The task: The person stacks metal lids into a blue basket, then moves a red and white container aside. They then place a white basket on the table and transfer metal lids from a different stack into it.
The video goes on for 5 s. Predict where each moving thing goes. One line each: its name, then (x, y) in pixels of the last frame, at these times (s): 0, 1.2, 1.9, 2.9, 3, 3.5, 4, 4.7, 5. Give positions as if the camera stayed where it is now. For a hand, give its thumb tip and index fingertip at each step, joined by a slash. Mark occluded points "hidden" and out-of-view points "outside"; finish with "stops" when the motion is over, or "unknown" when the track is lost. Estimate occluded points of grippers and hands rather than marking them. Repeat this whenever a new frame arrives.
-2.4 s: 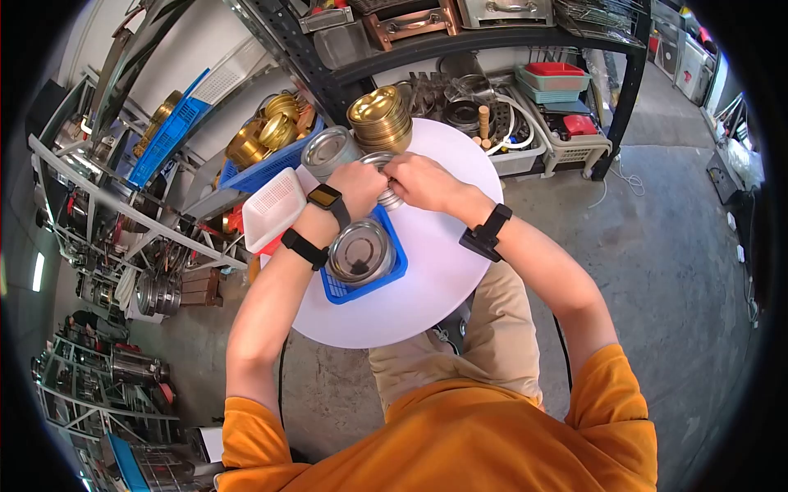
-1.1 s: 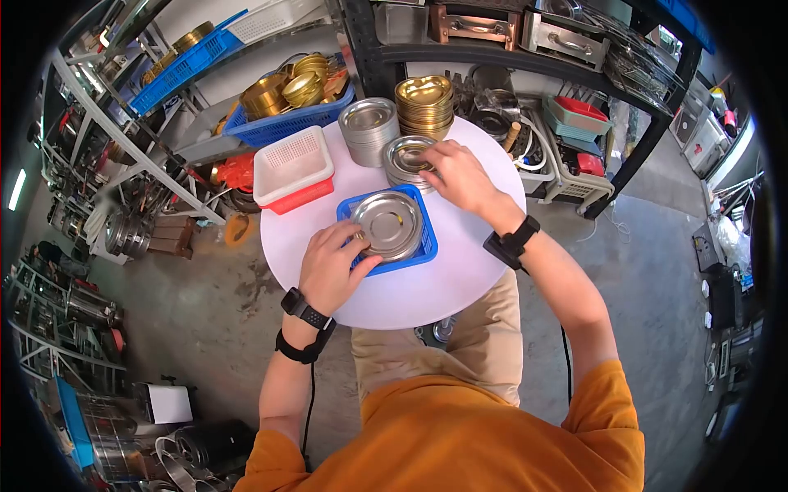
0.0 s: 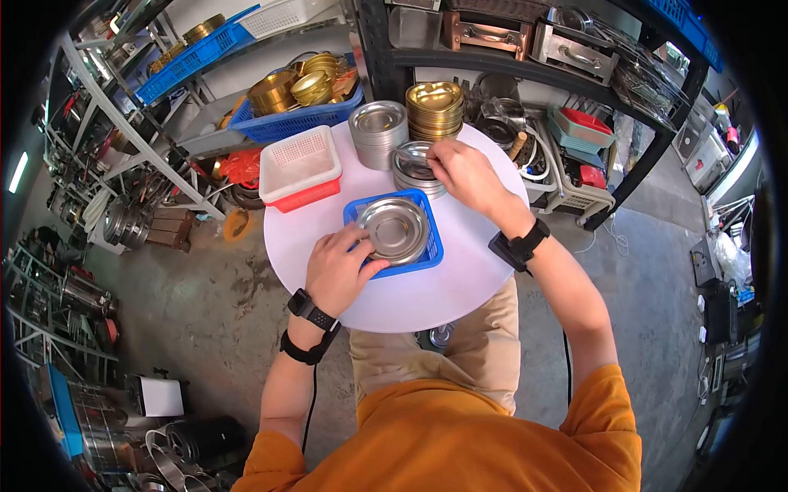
round silver metal lid: (419, 159) (393, 230) (393, 230) hidden hidden hidden hidden hidden hidden
round silver metal lid: hidden (420, 160) (389, 189) (394, 229) (394, 229) (394, 229) hidden hidden hidden
round silver metal lid: hidden hidden (421, 161) (421, 162) (420, 162) (417, 165) (390, 227) stops
left hand: (385, 265)/(373, 250) (383, 264)/(368, 239) (385, 261)/(356, 210) (382, 265)/(370, 236) (382, 265)/(370, 237) (384, 264)/(368, 220) (384, 266)/(369, 233) stops
right hand: (432, 164)/(435, 158) (441, 181)/(440, 178) (416, 202)/(420, 194) (437, 184)/(435, 180) (436, 185)/(436, 180) (423, 186)/(426, 180) (411, 230)/(415, 221) (436, 184)/(435, 179) (432, 169)/(434, 166)

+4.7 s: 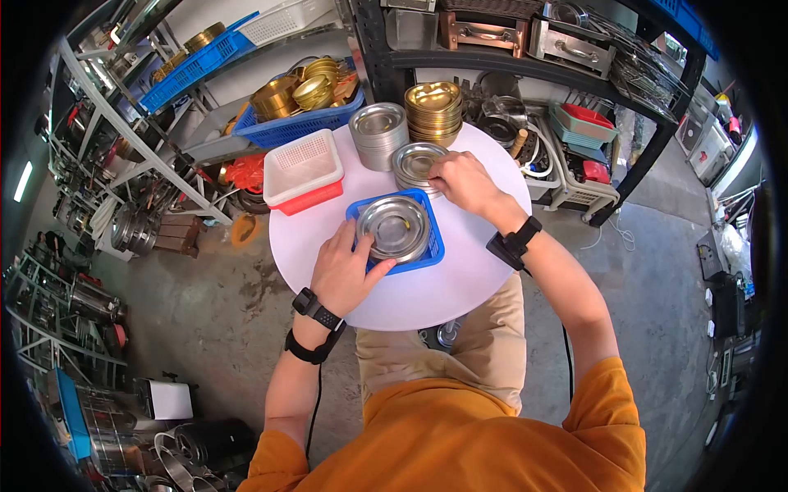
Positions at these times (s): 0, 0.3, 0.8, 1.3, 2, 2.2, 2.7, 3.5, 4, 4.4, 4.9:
round silver metal lid: (420, 161) (420, 159) (394, 213) (394, 228) stops
round silver metal lid: hidden hidden (420, 163) (420, 163) (419, 163) (419, 163) (426, 162) (435, 161) stops
left hand: (389, 262)/(368, 236) (387, 262)/(367, 236) (394, 259)/(353, 204) (392, 265)/(368, 239) (391, 265)/(369, 239) (393, 264)/(371, 236) (405, 187)/(407, 180) (412, 182)/(413, 180) (409, 181)/(408, 181) (409, 183)/(409, 180) (410, 177)/(412, 174)
right hand: (436, 182)/(435, 177) (431, 168)/(433, 165) (413, 239)/(411, 227) (439, 175)/(438, 169) (441, 183)/(438, 179) (440, 183)/(440, 179) (441, 185)/(438, 181) (439, 183)/(441, 180) (443, 183)/(441, 182) (441, 181)/(439, 178) (438, 177)/(437, 173)

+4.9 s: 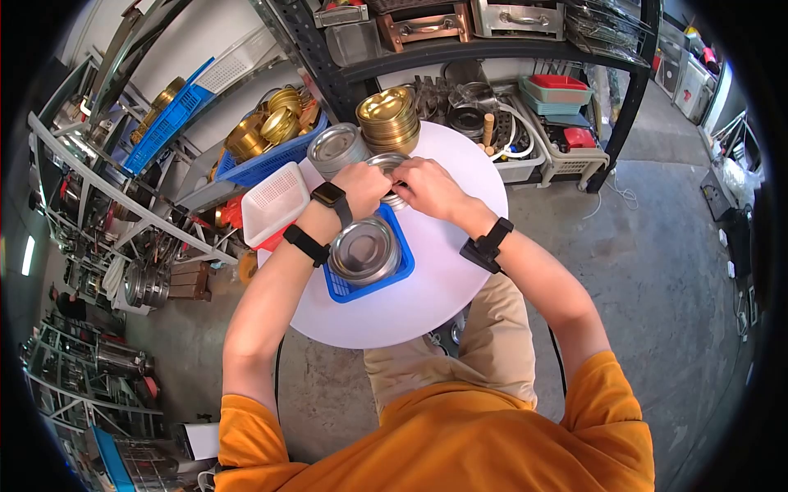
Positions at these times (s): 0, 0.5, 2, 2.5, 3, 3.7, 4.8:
round silver metal lid: (387, 171) (392, 169) (356, 204) (394, 176) (363, 207) (355, 247) (354, 247)
round silver metal lid: hidden hidden (348, 209) (334, 242) (353, 252) hidden hidden
left hand: (371, 194)/(373, 190) (375, 186)/(375, 180) (335, 223)/(336, 214) (335, 268)/(329, 260) (359, 284)/(343, 258) stops
right hand: (397, 188)/(396, 184) (390, 190)/(414, 159) (349, 231)/(348, 161) (406, 194)/(425, 174) (376, 234)/(395, 206) (381, 255)/(373, 217) (392, 192)/(394, 187)

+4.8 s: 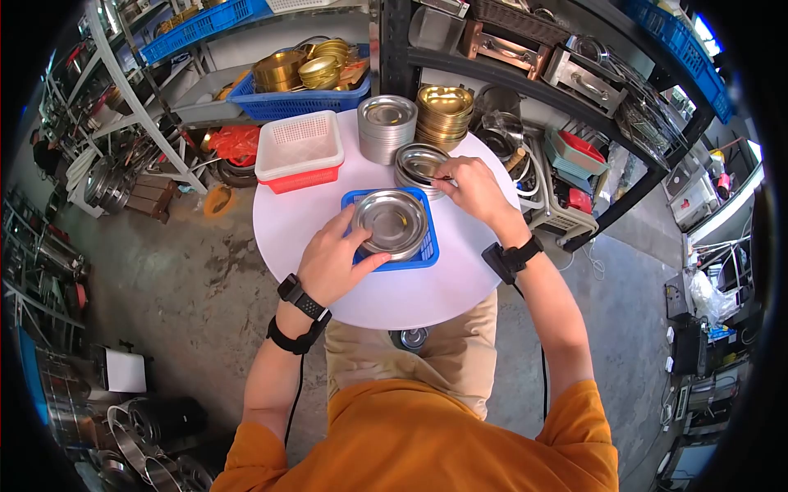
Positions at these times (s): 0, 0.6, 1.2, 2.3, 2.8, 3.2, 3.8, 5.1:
round silver metal lid: (424, 164) (385, 219) (388, 222) hidden hidden hidden hidden hidden
round silver metal lid: hidden (424, 165) (424, 165) (392, 206) (390, 220) (390, 220) (390, 220) hidden
round silver metal lid: hidden hidden hidden (424, 165) (424, 165) (424, 164) (417, 161) (391, 225)
left hand: (384, 258)/(367, 231) (384, 262)/(369, 215) unknown
right hand: (438, 183)/(441, 178) (406, 250)/(405, 238) (448, 189)/(439, 186) (416, 236)/(413, 229) (440, 185)/(440, 180) (446, 189)/(439, 184) (426, 187)/(430, 181) (441, 189)/(441, 184)

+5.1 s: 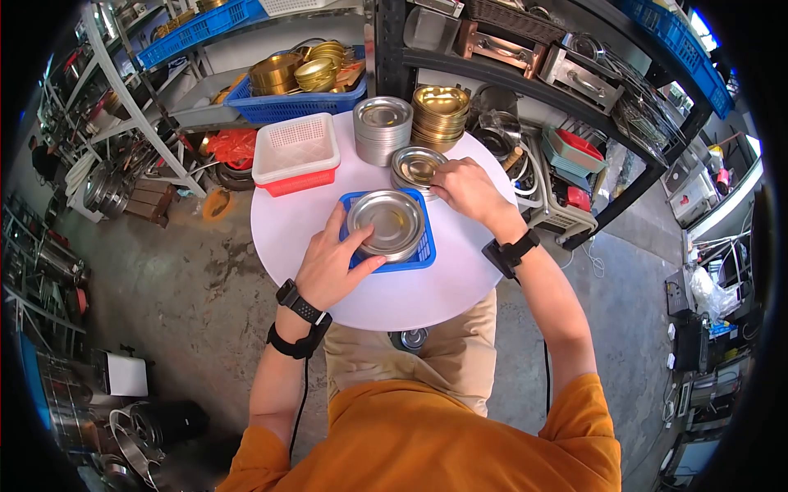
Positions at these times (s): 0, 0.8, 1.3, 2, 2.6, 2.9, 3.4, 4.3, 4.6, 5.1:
round silver metal lid: (420, 166) (406, 178) (393, 194) (409, 191) (410, 187) (410, 185) (409, 191) (403, 204) (419, 191) (450, 177)
round silver metal lid: hidden hidden hidden hidden hidden hidden hidden (397, 205) (391, 202) (390, 223)
left hand: (379, 262)/(367, 227) (379, 247)/(363, 201) (385, 219)/(378, 209) (398, 216)/(394, 216) (395, 208)/(389, 212) (390, 219)/(401, 199) (391, 233)/(398, 216) (383, 233)/(386, 221) (368, 224)/(374, 212) (384, 258)/(378, 249)
right hand: (437, 190)/(437, 185) (424, 197)/(427, 189) (415, 201)/(425, 175) (413, 187)/(412, 169) (404, 198)/(419, 159) (403, 218)/(423, 148) (402, 229)/(417, 155) (400, 242)/(413, 165) (404, 230)/(430, 153) (434, 198)/(476, 167)

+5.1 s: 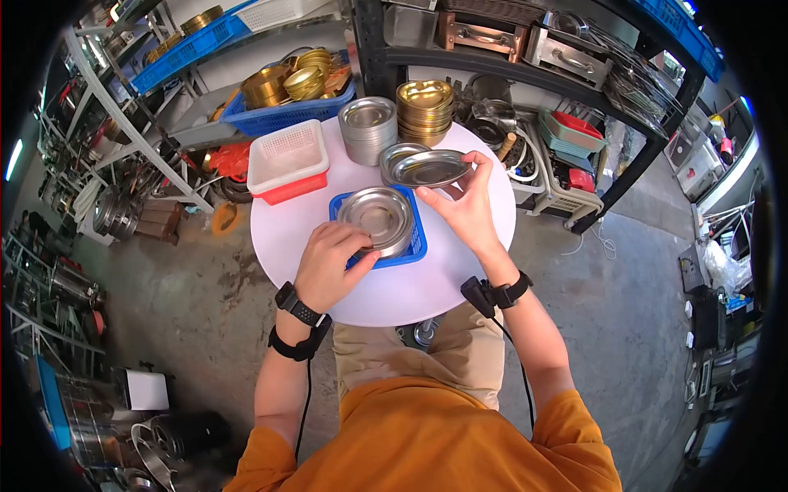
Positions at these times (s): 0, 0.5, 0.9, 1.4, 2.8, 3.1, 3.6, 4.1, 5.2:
round silver metal lid: (432, 169) (373, 218) (374, 216) (374, 216) hidden hidden hidden hidden hidden
round silver metal lid: (405, 162) (405, 162) (405, 162) (405, 162) (375, 217) (375, 217) hidden hidden hidden
round silver metal lid: hidden hidden hidden hidden (407, 162) (408, 162) (370, 205) (373, 216) (373, 216)
left hand: (372, 254)/(366, 246) (373, 255)/(363, 220) (373, 257)/(365, 230) (373, 256)/(363, 230) (372, 254)/(358, 228) (374, 254)/(359, 228) (377, 252)/(328, 187) (374, 255)/(361, 217) (375, 250)/(361, 220)
right hand: (416, 190)/(458, 156) (396, 235)/(403, 180) (427, 181)/(423, 175) (428, 182)/(424, 179) (427, 186)/(423, 184) (427, 182)/(425, 180) (393, 229)/(395, 218) (421, 188)/(419, 180) (417, 180)/(419, 177)

